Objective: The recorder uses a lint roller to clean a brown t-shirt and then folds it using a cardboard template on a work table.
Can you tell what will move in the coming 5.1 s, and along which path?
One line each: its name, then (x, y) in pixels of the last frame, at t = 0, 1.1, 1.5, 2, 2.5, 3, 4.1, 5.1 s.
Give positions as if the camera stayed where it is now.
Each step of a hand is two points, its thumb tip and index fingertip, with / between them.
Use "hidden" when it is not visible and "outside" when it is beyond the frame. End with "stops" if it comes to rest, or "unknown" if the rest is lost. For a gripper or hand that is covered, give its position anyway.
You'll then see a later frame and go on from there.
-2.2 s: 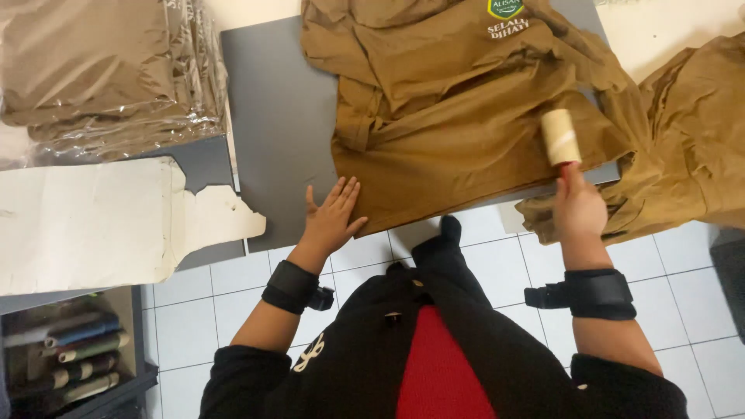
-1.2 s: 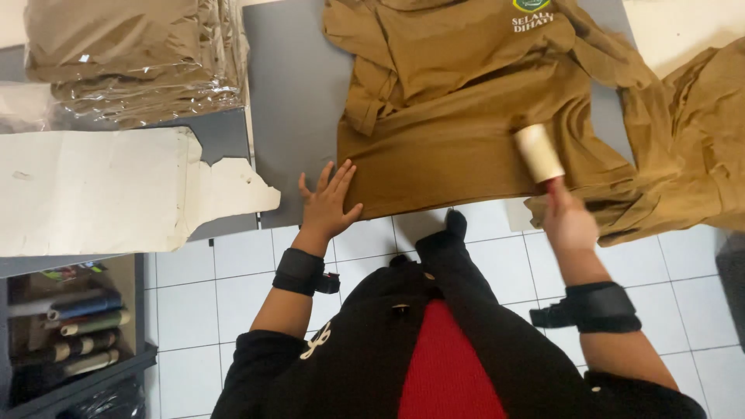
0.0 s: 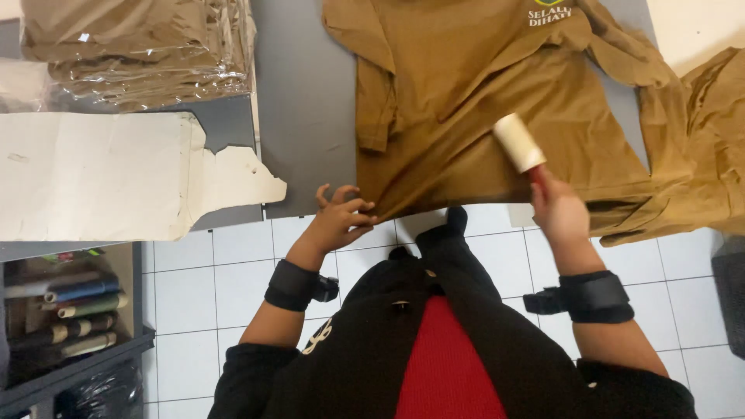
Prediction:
lint roller with red handle: (523, 149) (612, 136) (621, 142) (498, 178) (505, 156) (583, 123) (559, 142) (526, 91)
brown long-sleeved t-shirt: (489, 99) (454, 102) (457, 102) (458, 113) (459, 113) (454, 114) (454, 108) (448, 112)
left hand: (371, 229)/(372, 225) (306, 168)/(261, 143) (370, 202)/(356, 161) (369, 195)/(350, 152) (371, 198)/(346, 149) (369, 198)/(346, 150) (368, 184)/(349, 153) (365, 187)/(345, 147)
right hand: (532, 190)/(537, 173) (592, 179)/(620, 160) (607, 190)/(634, 168) (521, 213)/(521, 196) (522, 197)/(526, 178) (569, 165)/(577, 158) (552, 186)/(559, 172) (501, 135)/(511, 124)

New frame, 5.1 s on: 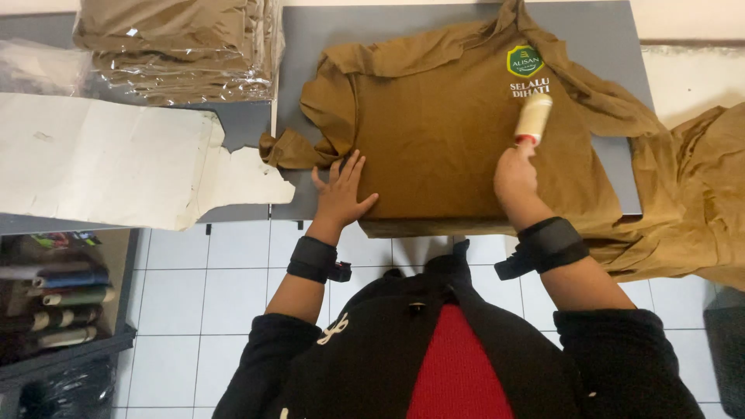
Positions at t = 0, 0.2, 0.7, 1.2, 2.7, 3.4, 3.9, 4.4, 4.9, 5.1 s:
lint roller with red handle: (532, 122) (426, 134) (405, 137) (414, 166) (510, 183) (680, 165) (722, 91) outside outside outside
brown long-sleeved t-shirt: (460, 134) (461, 135) (463, 136) (461, 137) (458, 136) (463, 140) (464, 134) (470, 145) (473, 156) (485, 152)
left hand: (376, 197)/(361, 158) (375, 196)/(360, 156) (374, 197)/(360, 158) (374, 197)/(359, 157) (375, 195)/(362, 155) (375, 192)/(368, 150) (382, 197)/(372, 156) (382, 187)/(377, 168) (467, 83)/(464, 66) (486, 73)/(480, 49)
right hand: (507, 161)/(517, 151) (460, 166)/(456, 157) (447, 171)/(439, 147) (458, 197)/(448, 171) (527, 229)/(529, 205) (669, 221)/(680, 196) (737, 91)/(741, 83) outside (645, 163)/(650, 139) (667, 178)/(671, 165)

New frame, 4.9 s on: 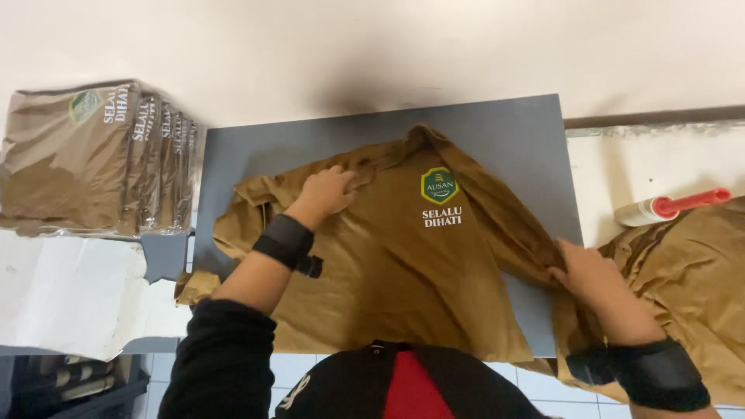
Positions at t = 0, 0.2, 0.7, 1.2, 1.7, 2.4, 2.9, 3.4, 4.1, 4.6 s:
brown long-sleeved t-shirt: (384, 250) (394, 247) (403, 259) (417, 250) (420, 244) (426, 234) (404, 219) (394, 234) (381, 235) (400, 230)
left hand: (353, 194)/(352, 174) (380, 174)/(373, 149) (368, 129)/(369, 116) (368, 132)/(366, 126) unknown
right hand: (549, 265)/(558, 234) (561, 294)/(567, 277) (591, 365)/(589, 348) (698, 404)/(699, 407) unknown

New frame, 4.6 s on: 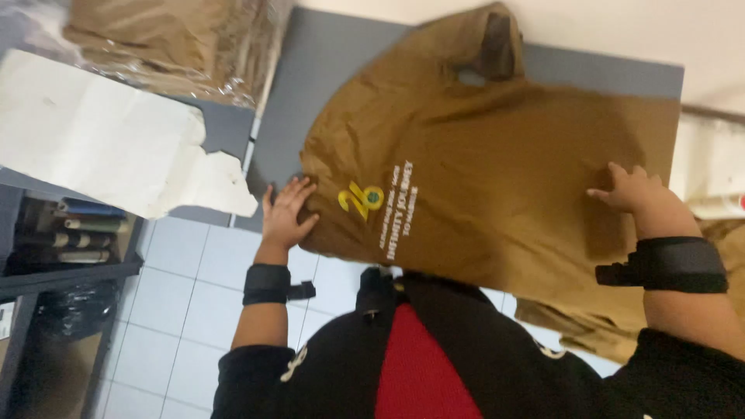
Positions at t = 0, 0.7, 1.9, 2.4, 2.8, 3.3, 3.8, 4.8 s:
lint roller with red handle: (724, 206) (724, 206) hidden outside (586, 243) (533, 245) (596, 247) (583, 225)
brown long-sleeved t-shirt: (489, 186) (509, 186) (512, 182) (535, 160) (533, 176) (531, 189) (526, 189) (523, 182)
left hand: (319, 222)/(316, 191) (360, 161)/(362, 100) (373, 60)/(366, 34) (373, 231)/(370, 184) (368, 244)/(367, 210) (358, 227)/(360, 199) stops
right hand: (587, 192)/(606, 163) (603, 191)/(628, 128) unknown

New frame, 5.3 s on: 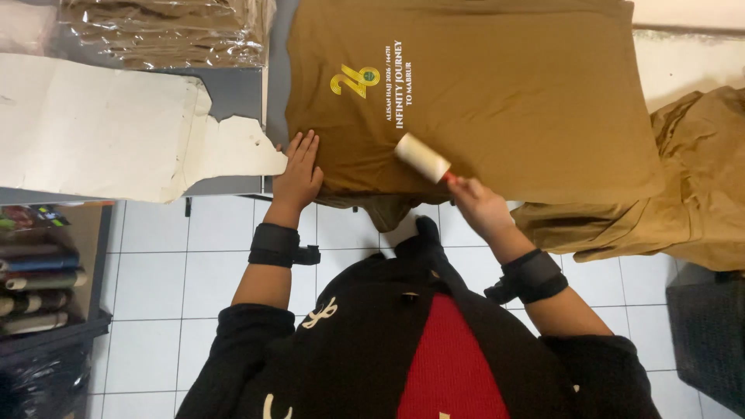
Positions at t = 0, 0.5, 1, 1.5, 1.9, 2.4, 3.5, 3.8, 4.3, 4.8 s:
lint roller with red handle: (427, 162) (382, 180) (377, 186) (625, 158) (549, 175) (561, 161) (653, 100) (644, 86) outside (726, 110)
brown long-sleeved t-shirt: (466, 99) (465, 100) (465, 103) (481, 105) (478, 121) (490, 115) (499, 103) stops
left hand: (315, 169)/(315, 137) (315, 171)/(313, 139) (311, 170)/(311, 139) (316, 170)/(317, 137) (315, 173)/(317, 141) (322, 171)/(325, 139) (325, 173)/(330, 137) (327, 174)/(332, 138) (331, 178)/(336, 143) (330, 186)/(335, 152)
right hand: (454, 200)/(446, 186) (427, 206)/(414, 192) (421, 210)/(411, 193) (589, 193)/(601, 179) (543, 219)/(547, 209) (556, 210)/(557, 194) (606, 163)/(606, 155) (621, 152)/(620, 145) outside outside

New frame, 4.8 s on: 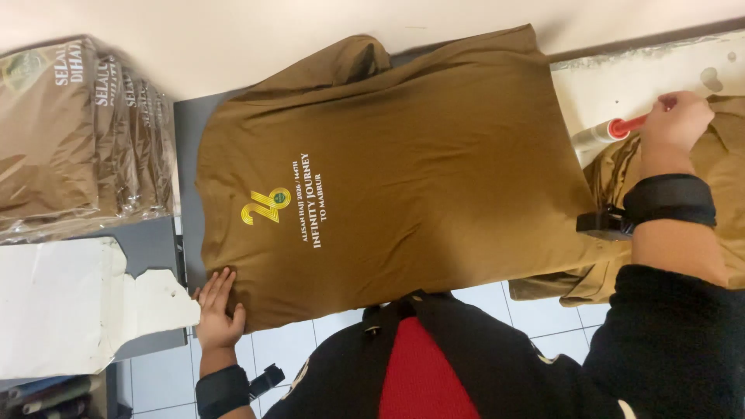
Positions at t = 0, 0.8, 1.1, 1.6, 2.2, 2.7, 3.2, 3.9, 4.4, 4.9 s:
lint roller with red handle: (610, 132) (540, 161) stops
brown long-sleeved t-shirt: (384, 186) (386, 188) (382, 182) (350, 197) stops
white cardboard folding template: (64, 305) (64, 305) (64, 305) (78, 294) (57, 322) (97, 293) (185, 267) (366, 199) (361, 215) (376, 205)
left hand: (239, 307)/(234, 273) (247, 312)/(236, 282) (265, 299)/(262, 280) (215, 314)/(207, 304) (172, 330)/(167, 331) (170, 348)/(152, 328) (213, 301)/(201, 280) (269, 307)/(244, 277) (267, 291)/(235, 271) (270, 292)/(231, 272)
right hand: (665, 108)/(662, 104) (541, 183)/(548, 162) (512, 201)/(521, 180) (495, 202)/(504, 183) (196, 329)/(158, 321) (237, 255)/(231, 255) (299, 302)/(279, 230) (532, 165)/(542, 134) (528, 197)/(515, 177) (444, 263)/(439, 230)

